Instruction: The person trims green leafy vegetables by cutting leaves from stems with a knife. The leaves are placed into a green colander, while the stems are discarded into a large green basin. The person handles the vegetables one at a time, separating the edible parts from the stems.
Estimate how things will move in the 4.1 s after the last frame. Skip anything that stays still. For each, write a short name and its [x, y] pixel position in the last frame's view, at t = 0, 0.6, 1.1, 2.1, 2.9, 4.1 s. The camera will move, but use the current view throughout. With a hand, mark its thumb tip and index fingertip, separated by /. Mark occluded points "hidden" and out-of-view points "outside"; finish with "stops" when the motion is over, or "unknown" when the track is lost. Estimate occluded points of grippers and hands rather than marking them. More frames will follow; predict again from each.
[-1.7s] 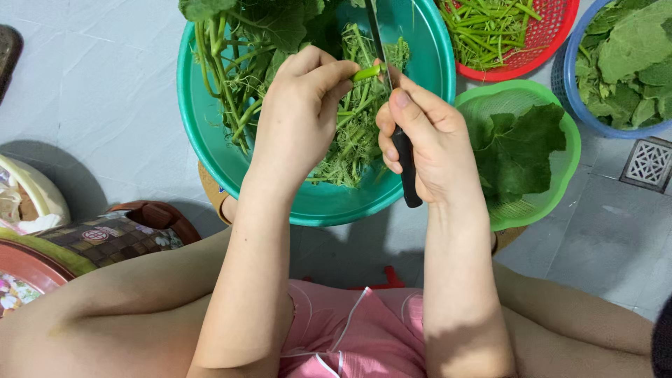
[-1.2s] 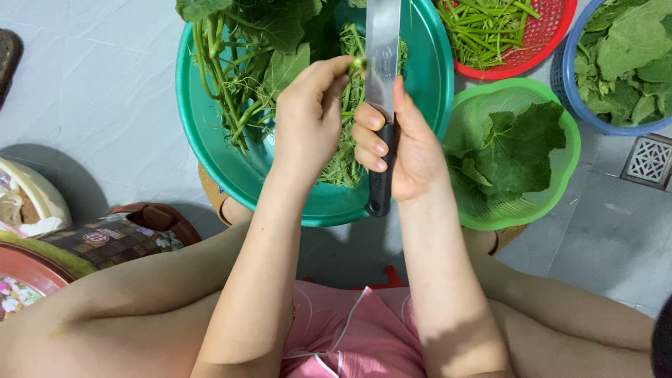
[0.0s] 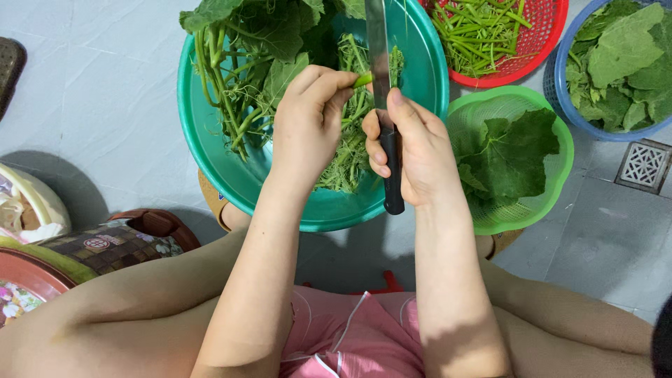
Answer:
black-handled kitchen knife: [383, 97] [379, 100] [385, 105] [395, 101] [372, 96] [400, 108]
green vine shoot with leafy tip: [360, 81] [355, 78] [329, 102] [329, 159] [354, 112] [389, 157]
left hand: [346, 90]/[352, 77] [352, 90]/[354, 69] [284, 63]/[295, 56] [308, 80]/[318, 77] [328, 79]/[338, 83] [315, 87]/[323, 76]
right hand: [400, 92]/[372, 98] [402, 91]/[365, 87] [404, 96]/[378, 95] [378, 105]/[383, 118] [354, 121]/[361, 120] [378, 121]/[383, 119]

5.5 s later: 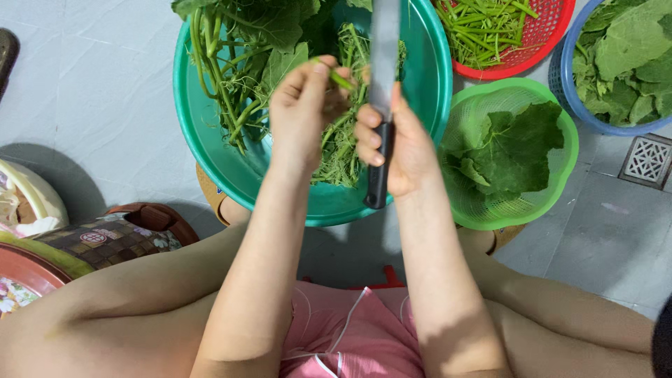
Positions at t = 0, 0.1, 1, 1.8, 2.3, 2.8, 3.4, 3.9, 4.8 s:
black-handled kitchen knife: [382, 97] [399, 92] [372, 103] [374, 145] [418, 115] [425, 108] [394, 101] [387, 102] [370, 101]
green vine shoot with leafy tip: hidden hidden hidden hidden [362, 145] [344, 191] [343, 98] [353, 96] [340, 79]
short green stem piece: [336, 77] [313, 73] [358, 89] [444, 17] hidden hidden hidden hidden hidden
left hand: [318, 69]/[331, 62] [306, 59]/[315, 49] [352, 97]/[354, 89] outside [373, 128]/[355, 139] [361, 189]/[362, 169] [345, 111]/[342, 96] [349, 106]/[351, 87] [342, 96]/[339, 79]
right hand: [403, 85]/[373, 82] [416, 81]/[392, 77] [380, 97]/[366, 102] [375, 113]/[365, 126] [424, 105]/[411, 118] [432, 95]/[419, 108] [414, 90]/[378, 92] [406, 86]/[382, 126] [391, 89]/[366, 101]

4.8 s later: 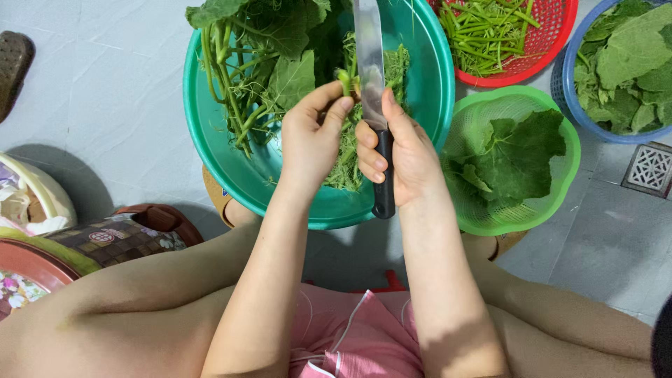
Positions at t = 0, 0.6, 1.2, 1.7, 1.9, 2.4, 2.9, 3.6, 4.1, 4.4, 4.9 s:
black-handled kitchen knife: [374, 105] [395, 100] [386, 103] [377, 106] [377, 106] [400, 97] [389, 105] [376, 104] [375, 107] [425, 98] [400, 113]
green vine shoot with leafy tip: [345, 84] [337, 85] [365, 94] [402, 67] [409, 82] [321, 112] [345, 119] [354, 85] [346, 84] [319, 79] [317, 105]
left hand: [347, 100]/[344, 84] [331, 97]/[334, 80] [353, 105]/[359, 89] [358, 106]/[358, 87] [353, 97]/[355, 86] [316, 82]/[320, 75] [356, 109]/[359, 100] [345, 94]/[347, 76] [328, 83]/[337, 70] [269, 71]/[279, 62] [276, 74]/[286, 68]
right hand: [395, 94]/[370, 106] [410, 89]/[391, 103] [401, 96]/[384, 118] [402, 89]/[359, 82] [401, 89]/[358, 80] [408, 90]/[391, 87] [414, 101]/[387, 125] [398, 94]/[378, 112] [398, 96]/[360, 84] [445, 92]/[416, 85] [406, 100]/[390, 115]

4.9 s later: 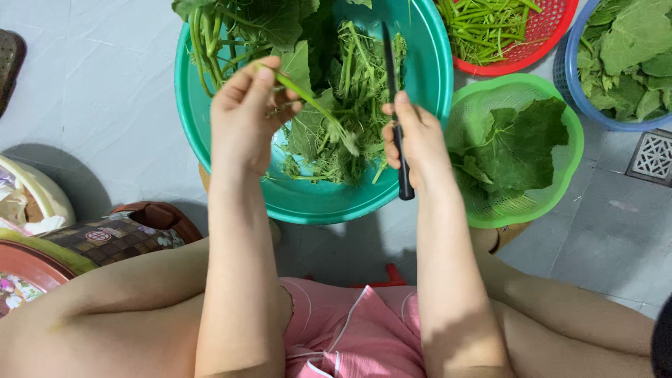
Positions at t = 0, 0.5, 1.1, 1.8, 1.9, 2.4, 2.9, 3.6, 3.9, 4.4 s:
black-handled kitchen knife: [395, 107] [395, 96] [394, 93] [384, 93] [391, 93] [388, 86] [366, 87] [396, 94] [372, 93] [394, 101]
green vine shoot with leafy tip: [310, 101] [362, 112] [359, 113] [348, 118] [352, 116] [356, 114] [356, 103] [359, 100] [348, 109] [380, 106]
short green stem piece: hidden hidden hidden hidden hidden hidden hidden hidden [332, 98] [311, 80]
left hand: [265, 70]/[276, 64] [344, 98]/[347, 83] [310, 118]/[290, 90] [317, 97]/[311, 86] [319, 97]/[320, 91] [339, 122]/[337, 109] [343, 114]/[340, 106] [351, 114]/[351, 102] [327, 103]/[325, 93] [309, 87]/[309, 71]
right hand: [401, 93]/[385, 109] [365, 124]/[371, 121] [367, 126]/[371, 122] [353, 126]/[357, 127] [358, 120]/[361, 123] [360, 116]/[362, 114] [359, 108]/[378, 118] [361, 103]/[369, 103] [351, 117]/[359, 117] [374, 105]/[372, 118]

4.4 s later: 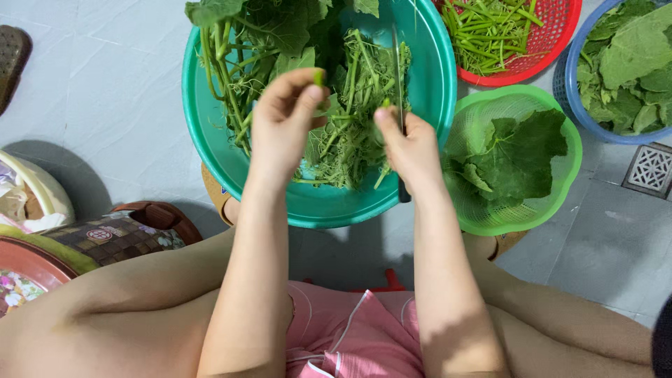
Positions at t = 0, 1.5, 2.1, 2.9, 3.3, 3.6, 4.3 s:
black-handled kitchen knife: [400, 107] [401, 96] [365, 104] [436, 95] [406, 121] [414, 122] [425, 111]
green vine shoot with leafy tip: [385, 111] [350, 76] [350, 76] [350, 76] [350, 76] [355, 77] [360, 96]
short green stem piece: [318, 84] [312, 75] [352, 85] [261, 70] [504, 151] [493, 144] [493, 144]
left hand: [317, 91]/[318, 75] [311, 82]/[307, 61] [340, 96]/[346, 80] [252, 65]/[246, 60] [531, 163]/[505, 123] [356, 79]/[353, 78] [350, 87]/[330, 71]
right hand: [380, 110]/[377, 123] [413, 88]/[390, 77] [372, 103]/[355, 101] [453, 88]/[430, 81] [414, 117]/[403, 121] [421, 113]/[404, 123] [439, 94]/[419, 105]

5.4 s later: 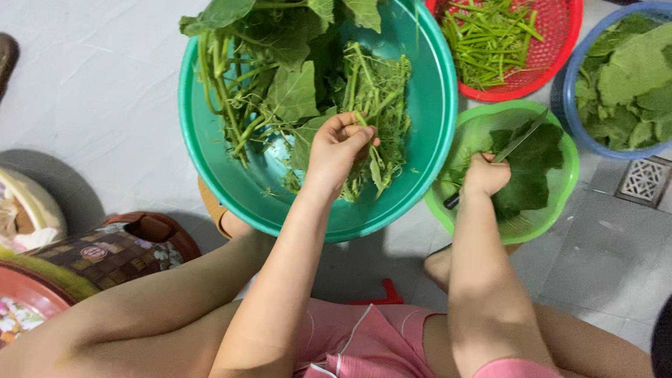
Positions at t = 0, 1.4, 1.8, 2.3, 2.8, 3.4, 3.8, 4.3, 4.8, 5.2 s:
black-handled kitchen knife: [500, 158] [427, 140] [405, 152] [397, 139] [386, 136] [385, 137] [380, 140] [391, 137] [384, 133] [416, 128]
green vine shoot with leafy tip: [371, 145] [412, 147] [395, 149] [375, 123] [337, 123] [357, 145] [361, 141] [365, 130] [363, 123] [328, 123]
left hand: [368, 130]/[363, 118] [389, 138]/[395, 123] [369, 142]/[377, 133] [372, 124]/[372, 108] [294, 98]/[302, 109] [347, 121]/[348, 116] [358, 128]/[358, 125] [361, 128]/[361, 114] [361, 117]/[364, 105] [284, 96]/[293, 87]
right hand: [478, 151]/[483, 154] [452, 142]/[415, 154] [425, 152]/[404, 168] [421, 130]/[388, 136] [406, 129]/[377, 132] [404, 131]/[377, 132] [397, 137]/[377, 137] [417, 126]/[384, 122] [409, 124]/[374, 124] [438, 121]/[409, 118]

